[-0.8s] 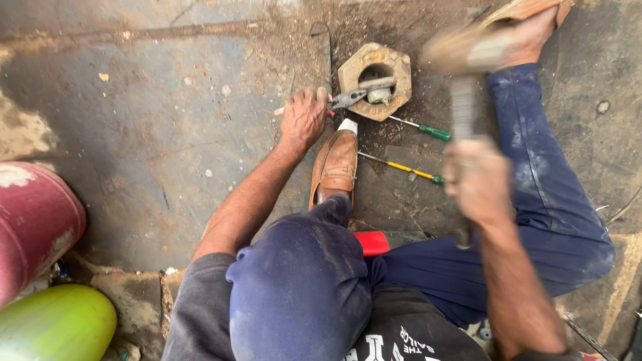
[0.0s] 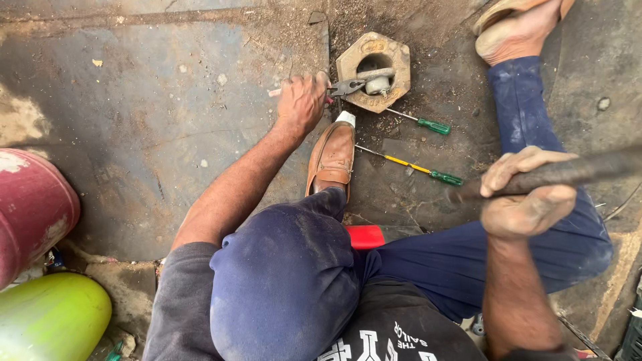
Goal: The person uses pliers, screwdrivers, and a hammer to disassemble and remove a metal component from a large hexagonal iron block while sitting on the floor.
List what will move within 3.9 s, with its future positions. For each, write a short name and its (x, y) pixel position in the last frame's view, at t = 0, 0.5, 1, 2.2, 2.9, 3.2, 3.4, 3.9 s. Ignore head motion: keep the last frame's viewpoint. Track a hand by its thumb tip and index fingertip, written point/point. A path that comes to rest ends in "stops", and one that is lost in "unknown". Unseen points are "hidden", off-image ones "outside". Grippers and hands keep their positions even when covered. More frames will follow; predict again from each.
metal hammer: (587, 168) (485, 122) (486, 78) (441, 111) (397, 76) (387, 107) (400, 102) (427, 138)
right hand: (529, 179)/(500, 163) (449, 147)/(443, 146) (466, 126)/(459, 127) (430, 134)/(423, 140) (407, 116)/(414, 126) (400, 129)/(408, 133) (405, 120)/(412, 136) (429, 155)/(421, 171)

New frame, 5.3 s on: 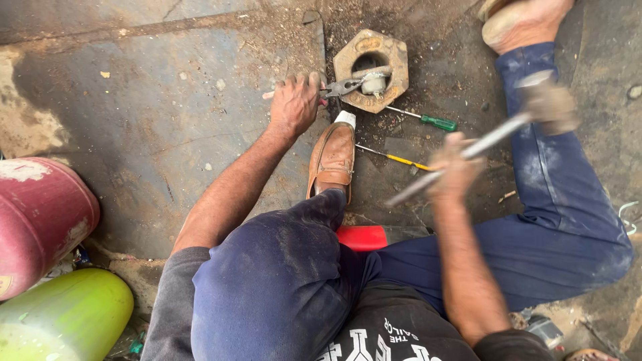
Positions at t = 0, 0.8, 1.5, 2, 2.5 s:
metal hammer: (492, 138) (416, 136) (506, 116) (483, 110) (393, 125)
right hand: (443, 140)/(443, 146) (397, 156)/(407, 156) (461, 131)/(473, 133) (447, 138)/(456, 137) (384, 155)/(394, 153)

